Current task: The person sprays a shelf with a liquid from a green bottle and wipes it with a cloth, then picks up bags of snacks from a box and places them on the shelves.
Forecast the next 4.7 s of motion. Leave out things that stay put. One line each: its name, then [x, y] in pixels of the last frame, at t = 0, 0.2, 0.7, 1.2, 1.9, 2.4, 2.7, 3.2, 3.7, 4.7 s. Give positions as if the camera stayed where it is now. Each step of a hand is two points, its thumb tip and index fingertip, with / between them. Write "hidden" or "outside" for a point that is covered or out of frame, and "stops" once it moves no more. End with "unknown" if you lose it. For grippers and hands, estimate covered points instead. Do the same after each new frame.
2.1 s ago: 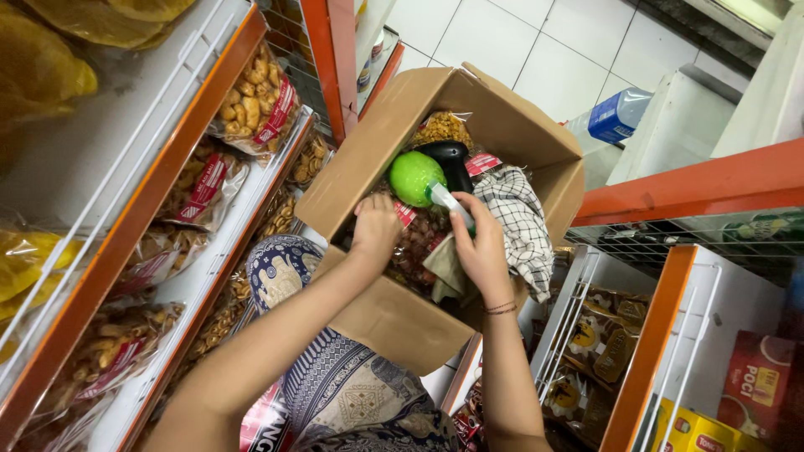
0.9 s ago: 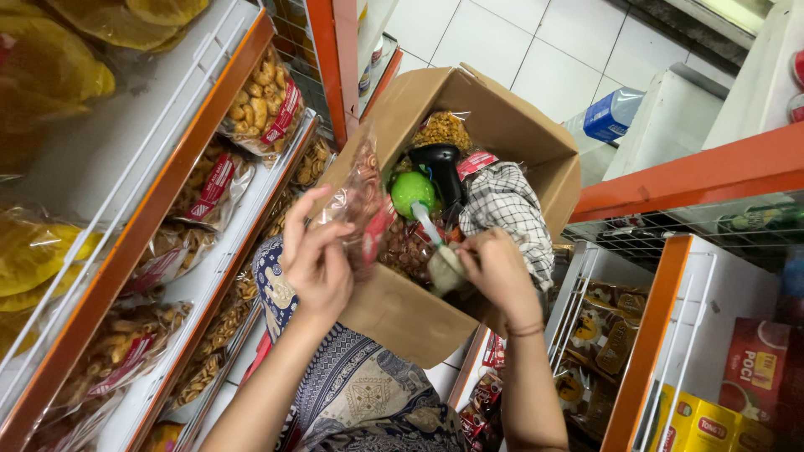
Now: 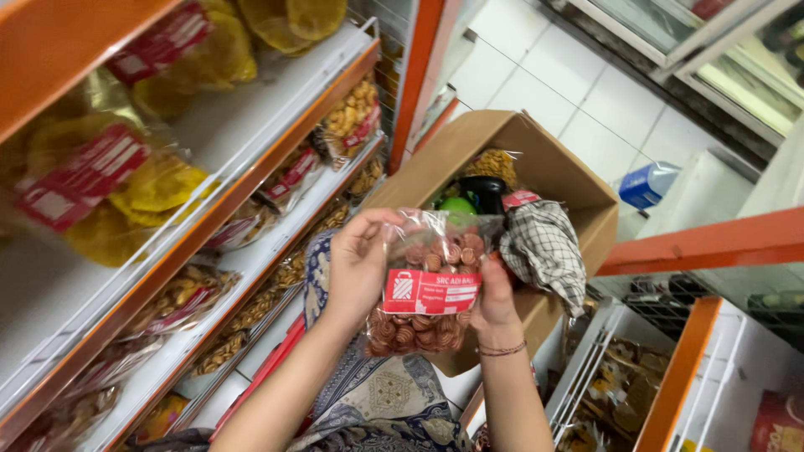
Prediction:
olive green cloth: hidden hidden [311, 280] [379, 262] [316, 312] [380, 360] [379, 353] [398, 277] [482, 262] [430, 239]
bag of reddish spiral snacks: [427, 289] [414, 308] [405, 280] [404, 322] [417, 269] [433, 268] [423, 265] [454, 280] [467, 317] [602, 292]
left hand: [396, 224]/[402, 214] [372, 268]/[358, 223] [296, 284]/[311, 269] [391, 304]/[387, 257] [305, 331]/[323, 303] [386, 366]/[383, 355] [400, 374]/[407, 357] [420, 334]/[408, 298] [462, 294]/[475, 266] [508, 274]/[549, 226]
right hand: [478, 252]/[451, 228] [449, 272]/[436, 242] [450, 260]/[437, 246] [419, 276]/[406, 243] [511, 245]/[479, 203] [502, 254]/[438, 236] [478, 260]/[443, 236] [468, 271]/[428, 255] [525, 261]/[493, 224] [688, 314]/[673, 275]

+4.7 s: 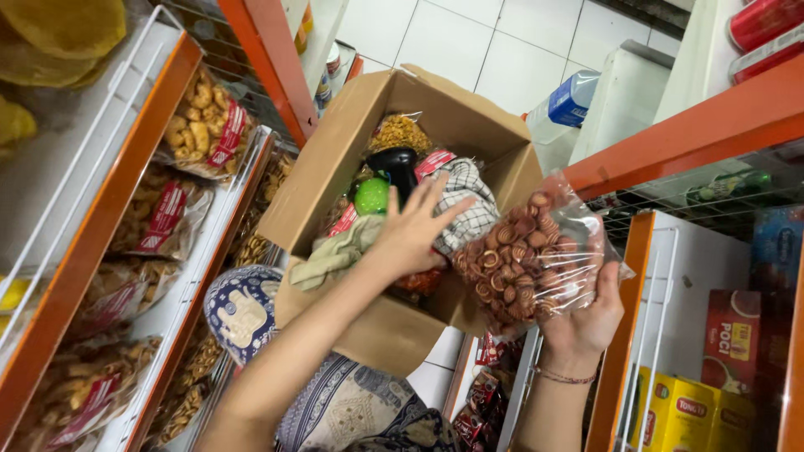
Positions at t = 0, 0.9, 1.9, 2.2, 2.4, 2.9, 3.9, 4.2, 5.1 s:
black-and-white checkered cloth: [465, 203] [463, 283] [230, 388] [209, 397] [262, 401] [292, 381] [339, 225] [315, 267] outside
bag of reddish spiral snacks: [533, 257] [387, 238] [312, 320] [331, 285] [320, 256] [261, 261] [428, 276] [355, 295] outside
left hand: [440, 261]/[468, 201] [469, 371]/[467, 310] [288, 413]/[297, 359] [316, 397]/[282, 362] [318, 424]/[273, 399] [328, 396]/[314, 384] [355, 234]/[346, 214] [311, 316]/[291, 278] outside
right hand: [618, 260]/[595, 224] [487, 264]/[457, 225] [379, 299]/[336, 241] [359, 284]/[335, 261] [349, 296]/[336, 261] [374, 305]/[336, 284] [501, 281]/[464, 257] [435, 279]/[407, 260] outside

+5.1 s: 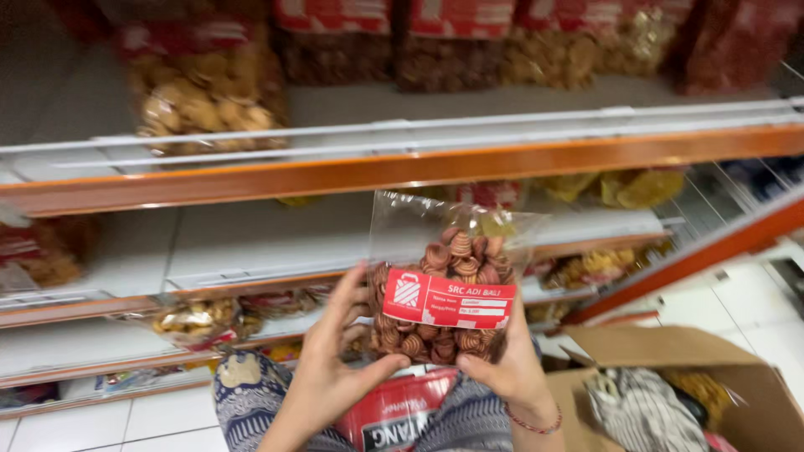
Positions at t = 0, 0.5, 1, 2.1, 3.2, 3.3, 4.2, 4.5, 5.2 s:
black-and-white checkered cloth: [643, 412] hidden hidden hidden [687, 423] [680, 424] outside outside outside
bag of reddish spiral snacks: [447, 286] [326, 122] [322, 76] [332, 104] hidden hidden hidden hidden hidden
bag of orange crackers: outside outside outside outside outside outside outside outside [717, 416]
left hand: [405, 362]/[362, 264] [284, 216]/[240, 146] [276, 132]/[234, 91] [306, 169]/[293, 136] [650, 441]/[684, 419] [636, 442]/[693, 414] [653, 449]/[649, 430] outside [655, 338]/[667, 342]
right hand: [458, 355]/[496, 269] [373, 192]/[420, 90] [375, 134]/[392, 80] [382, 146]/[380, 126] [672, 447]/[705, 439] [657, 444]/[710, 438] outside outside outside/[750, 443]

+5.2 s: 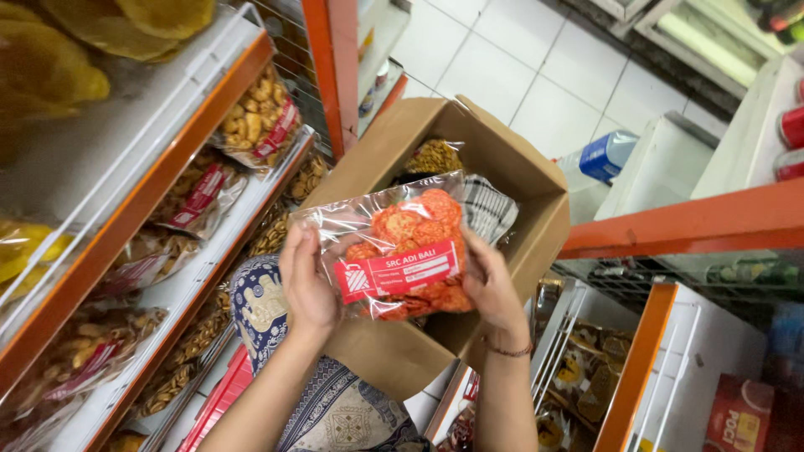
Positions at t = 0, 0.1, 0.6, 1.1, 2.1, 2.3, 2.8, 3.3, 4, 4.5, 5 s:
bag of orange crackers: [397, 255] [395, 261] [378, 281] [314, 307] outside outside outside outside outside outside outside
left hand: [308, 229]/[329, 214] [300, 231]/[317, 209] [363, 297]/[336, 264] [256, 314]/[249, 298] [35, 110]/outside [8, 52]/outside outside outside outside [263, 119]/[241, 72] [422, 216]/[424, 194]
right hand: [454, 276]/[455, 222] [449, 319]/[439, 244] [392, 334]/[410, 257] [345, 345]/[343, 256] [223, 10]/outside outside outside outside outside outside [495, 138]/[493, 125]

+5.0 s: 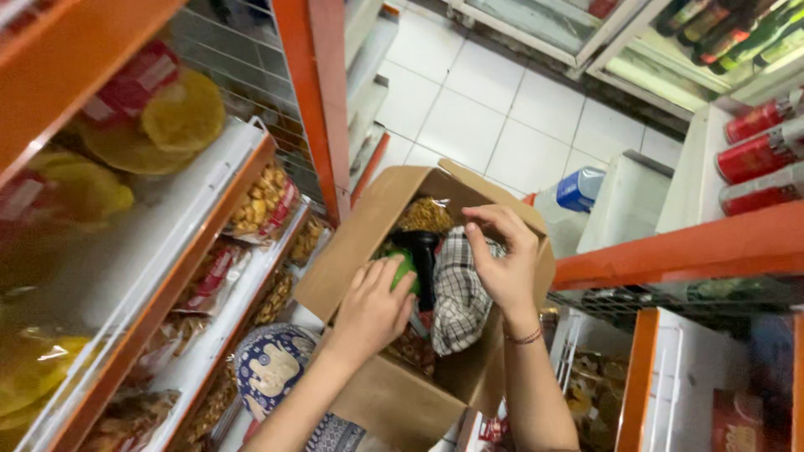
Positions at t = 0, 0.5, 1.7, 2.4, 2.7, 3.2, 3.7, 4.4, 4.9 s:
black-and-white checkered cloth: [460, 291] [470, 287] [449, 321] stops
bag of dark spiral snacks: hidden [475, 241] [475, 263] [374, 360] outside outside outside hidden hidden
left hand: [410, 298]/[409, 276] [421, 245]/[422, 225] [464, 284]/[487, 269] [371, 388]/[344, 358] outside outside outside unknown
right hand: [472, 225]/[468, 213] [455, 309]/[454, 274] [527, 269]/[479, 269] [395, 400]/[393, 311] outside/[285, 413] outside outside unknown

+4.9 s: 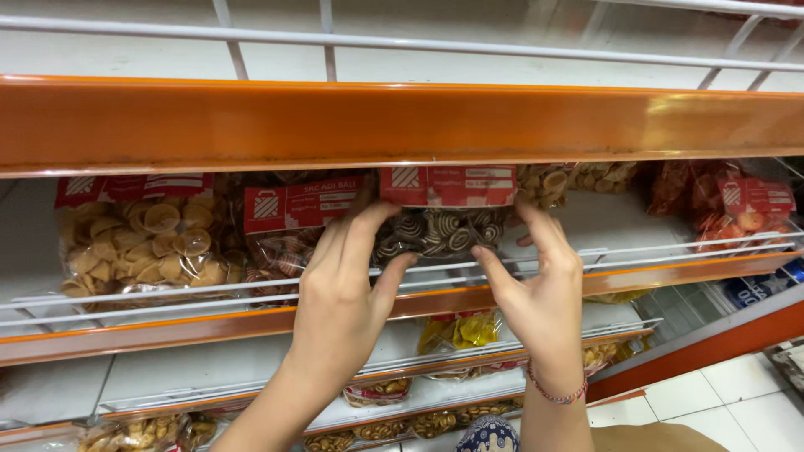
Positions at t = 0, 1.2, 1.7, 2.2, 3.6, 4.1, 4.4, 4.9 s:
bag of dark spiral snacks: [446, 213] [468, 236] stops
left hand: [409, 256]/[391, 206] [520, 409]/[535, 381] outside outside outside outside outside outside/[501, 436]
right hand: [481, 249]/[513, 205] [559, 369]/[573, 352] outside outside outside outside outside outside

